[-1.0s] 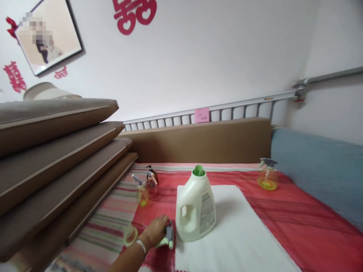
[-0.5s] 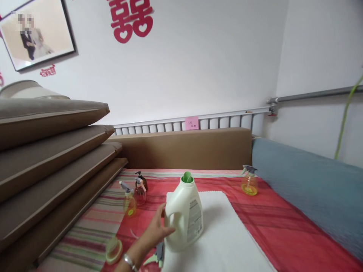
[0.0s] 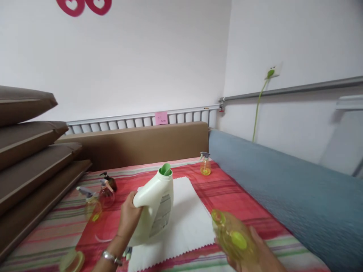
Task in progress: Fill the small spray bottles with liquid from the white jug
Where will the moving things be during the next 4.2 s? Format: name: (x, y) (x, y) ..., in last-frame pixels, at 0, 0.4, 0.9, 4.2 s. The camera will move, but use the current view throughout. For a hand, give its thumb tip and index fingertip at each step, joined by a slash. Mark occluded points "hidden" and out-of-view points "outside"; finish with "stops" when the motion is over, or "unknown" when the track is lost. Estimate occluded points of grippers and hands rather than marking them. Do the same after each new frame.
white detergent jug: (153, 209) (165, 226) (169, 227) (156, 202)
smooth yellow spray bottle: (234, 238) (229, 193) (220, 186) hidden
grey and green spray head: (126, 252) (126, 252) (126, 252) (65, 229)
left hand: (144, 203)/(144, 197) (151, 213)/(157, 206) (155, 212)/(161, 205) (80, 226)/(83, 229)
right hand: (246, 220)/(230, 216) (238, 183)/(229, 181) (224, 174)/(219, 173) unknown

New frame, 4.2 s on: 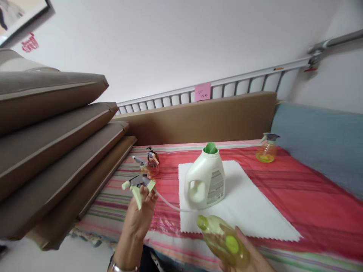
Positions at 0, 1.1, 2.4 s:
smooth yellow spray bottle: hidden (209, 229) (210, 241)
grey and green spray head: (140, 187) (161, 207) (160, 212)
left hand: (146, 185)/(148, 188) (174, 206)/(172, 206) (177, 217)/(175, 214)

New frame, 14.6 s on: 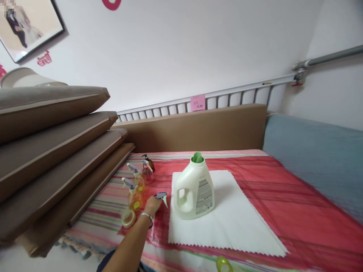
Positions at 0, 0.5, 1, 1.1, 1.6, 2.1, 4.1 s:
white detergent jug: (194, 190) (195, 190) (194, 202) (198, 209) (203, 210) (205, 209) (185, 185)
ribbed yellow spray bottle: hidden hidden (311, 225) (304, 207) (281, 179) (280, 173) hidden
left hand: (163, 198)/(161, 198) (184, 191)/(178, 173) (184, 194)/(185, 181) (184, 197)/(188, 185) (187, 198)/(194, 185) (187, 199)/(196, 185) (170, 183)/(167, 173)

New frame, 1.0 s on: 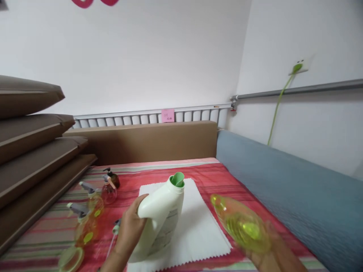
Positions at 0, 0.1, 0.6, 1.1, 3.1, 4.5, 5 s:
white detergent jug: (159, 219) (162, 226) (167, 226) (169, 225) (149, 202) (153, 193) (153, 193)
ribbed yellow spray bottle: (241, 224) (237, 209) (223, 187) (222, 182) hidden outside (166, 258)
left hand: (146, 213)/(149, 198) (146, 217)/(152, 201) (150, 217)/(158, 201) (149, 219)/(160, 200) (132, 202)/(130, 190) outside/(151, 259) outside
right hand: (260, 219)/(241, 213) (253, 202)/(239, 197) (233, 176)/(226, 175) (229, 170)/(226, 169) unknown

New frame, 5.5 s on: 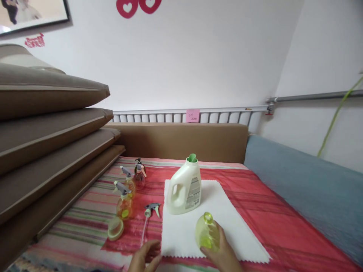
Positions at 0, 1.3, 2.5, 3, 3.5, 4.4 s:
ribbed yellow spray bottle: (208, 232) (153, 208) (131, 189) (132, 187) (131, 186) (143, 185)
left hand: (161, 253)/(161, 242) (167, 231)/(164, 205) (148, 206)/(149, 196) (145, 200)/(149, 198) (146, 199)/(150, 196) (112, 204)/(127, 230)
right hand: (206, 243)/(211, 220) (162, 235)/(170, 210) (145, 185)/(148, 182) (144, 183)/(148, 182) (144, 185)/(147, 182) (235, 199)/(224, 228)

